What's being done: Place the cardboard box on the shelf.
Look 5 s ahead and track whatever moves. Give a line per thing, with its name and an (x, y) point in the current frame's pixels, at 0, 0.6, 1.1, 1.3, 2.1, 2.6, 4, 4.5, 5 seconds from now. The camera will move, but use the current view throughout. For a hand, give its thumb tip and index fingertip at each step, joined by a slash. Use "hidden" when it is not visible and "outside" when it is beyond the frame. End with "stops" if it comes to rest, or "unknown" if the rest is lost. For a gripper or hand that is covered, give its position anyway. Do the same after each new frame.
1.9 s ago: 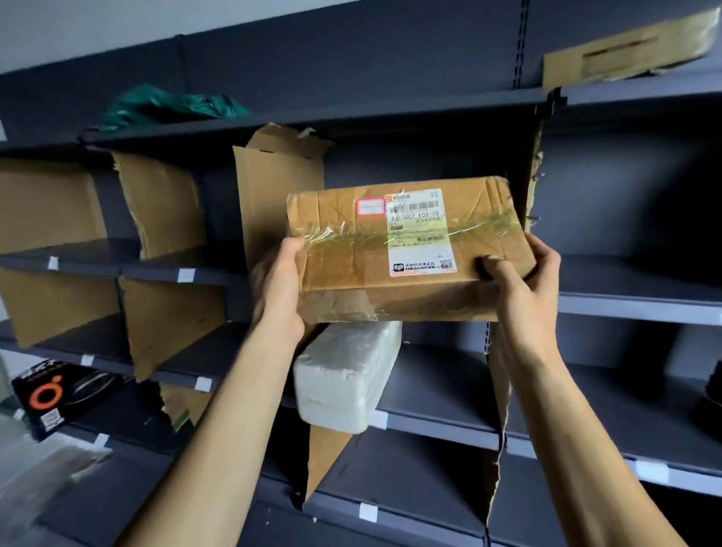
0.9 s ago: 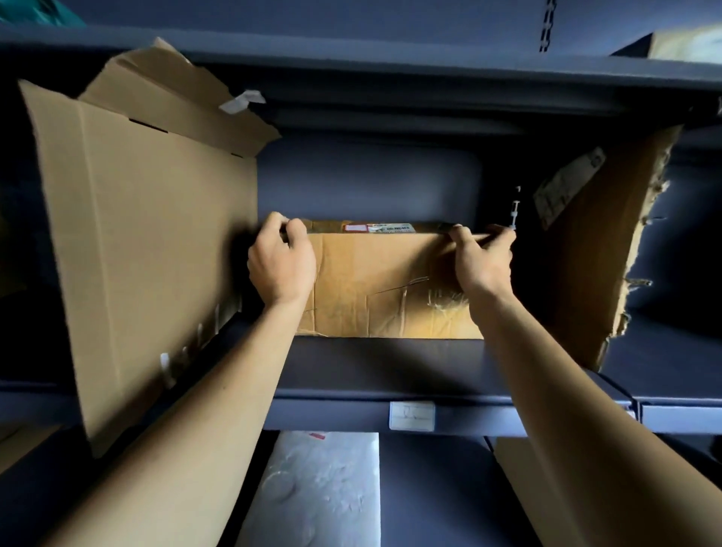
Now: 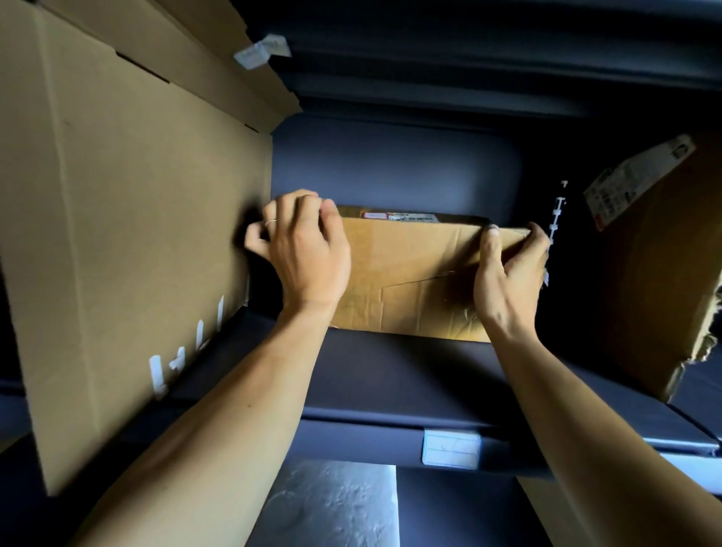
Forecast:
long brown cardboard box with shipping label: (406, 274) (388, 274) (383, 275) (377, 274) hidden hidden hidden hidden hidden
left hand: (322, 205)/(326, 216) (377, 231)/(374, 221) stops
right hand: (494, 230)/(528, 224) (461, 242)/(506, 221) (451, 247)/(498, 222) (450, 245)/(498, 223) unknown

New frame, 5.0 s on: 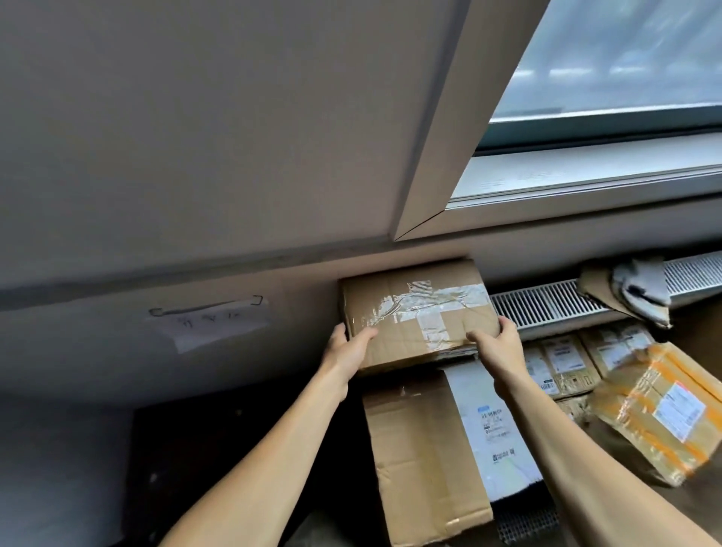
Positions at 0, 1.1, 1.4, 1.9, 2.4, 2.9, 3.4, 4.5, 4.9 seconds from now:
taped cardboard box with blue-edged sticker: (417, 315) outside outside hidden hidden hidden hidden hidden hidden
right hand: (470, 337)/(483, 324) outside outside unknown

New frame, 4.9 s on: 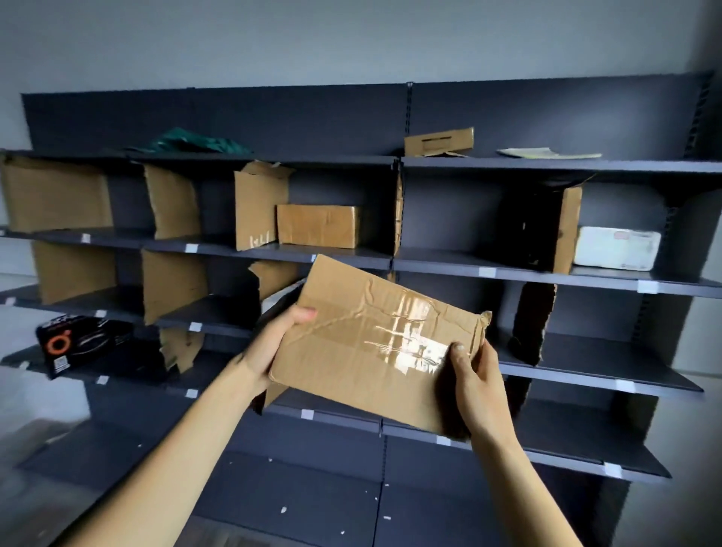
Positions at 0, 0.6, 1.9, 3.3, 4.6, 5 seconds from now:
taped cardboard box with blue-edged sticker: (378, 344) (124, 352) (31, 350) outside (40, 273) (50, 273)
left hand: (320, 319)/(329, 315) (102, 335)/(48, 325) outside outside (17, 262)/(32, 280) (27, 272)/(36, 274)
right hand: (456, 346)/(458, 330) (88, 371)/(136, 328) outside/(37, 324) outside (24, 276)/(56, 278) (33, 290)/(53, 286)

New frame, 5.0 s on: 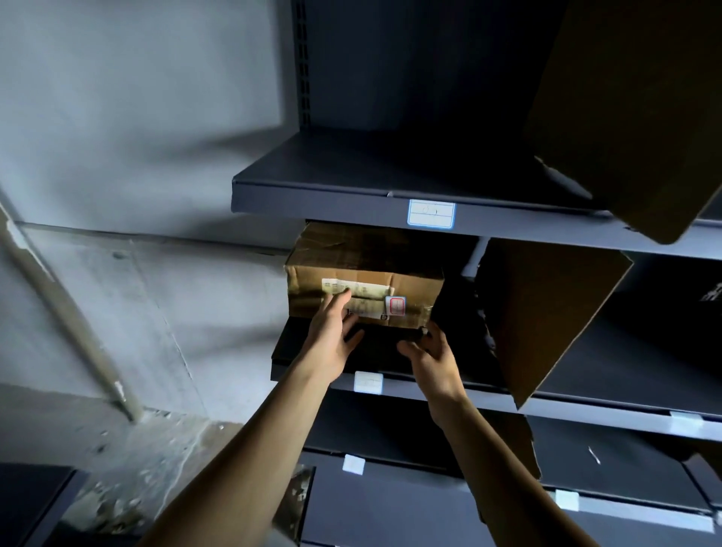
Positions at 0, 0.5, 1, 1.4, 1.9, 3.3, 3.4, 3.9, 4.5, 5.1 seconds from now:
left hand: (351, 294)/(348, 289) (377, 296)/(359, 286) (365, 340)/(361, 324) (471, 460)/(481, 440) outside unknown
right hand: (401, 348)/(416, 323) (381, 368)/(401, 338) (383, 362)/(403, 335) (563, 522)/(540, 497) outside unknown

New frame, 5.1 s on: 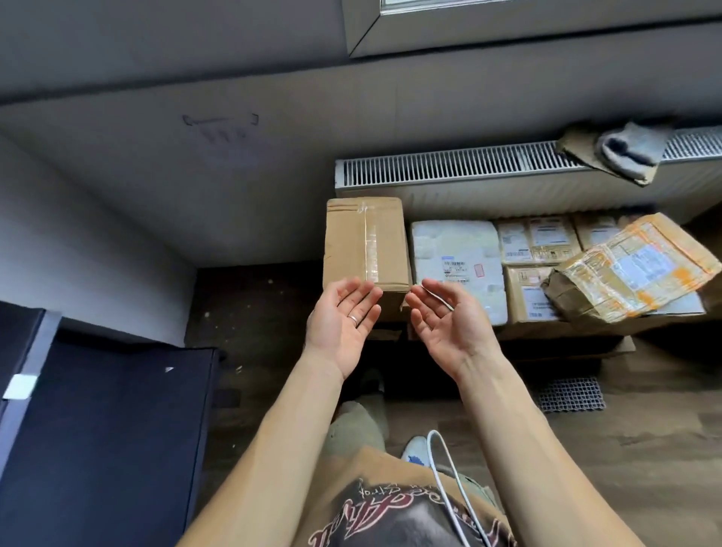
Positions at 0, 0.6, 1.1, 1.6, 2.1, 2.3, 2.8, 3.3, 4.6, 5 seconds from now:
cardboard box with blue print and white label: (367, 250) (370, 260) (371, 260) (357, 219) (339, 224) (349, 232) (326, 254) (320, 244) (335, 243) (314, 265)
left hand: (350, 281)/(364, 280) (330, 224)/(326, 242) (338, 228)/(323, 237) (313, 195)/(310, 206) (283, 241)/(298, 232) (258, 229)/(270, 245) (217, 229)/(260, 243) (241, 258)/(233, 245) (248, 197)/(289, 193) (219, 243)/(248, 242)
right hand: (429, 285)/(419, 282) (392, 250)/(402, 253) (379, 237)/(401, 243) (408, 177)/(396, 190) (440, 187)/(435, 209) (411, 203)/(405, 216) (387, 218)/(364, 204) (387, 214)/(378, 215) (360, 183)/(342, 201) (337, 214)/(346, 212)

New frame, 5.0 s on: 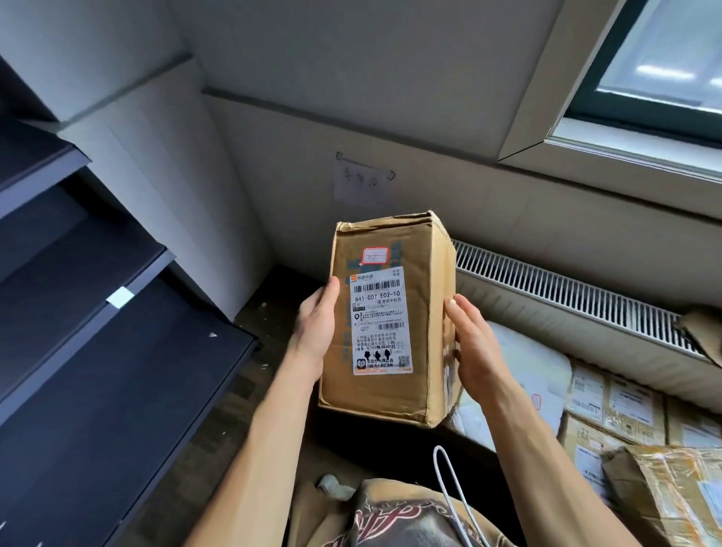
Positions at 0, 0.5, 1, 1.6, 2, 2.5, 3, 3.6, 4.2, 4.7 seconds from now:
cardboard box with blue print and white label: (387, 319) (303, 346) (230, 367) outside outside hidden hidden hidden hidden hidden
left hand: (334, 274)/(353, 281) (264, 310)/(226, 312) (183, 350)/(145, 354) outside outside unknown
right hand: (439, 295)/(442, 292) (348, 320)/(356, 305) (268, 323)/(273, 299) (194, 500)/(222, 463) outside outside unknown

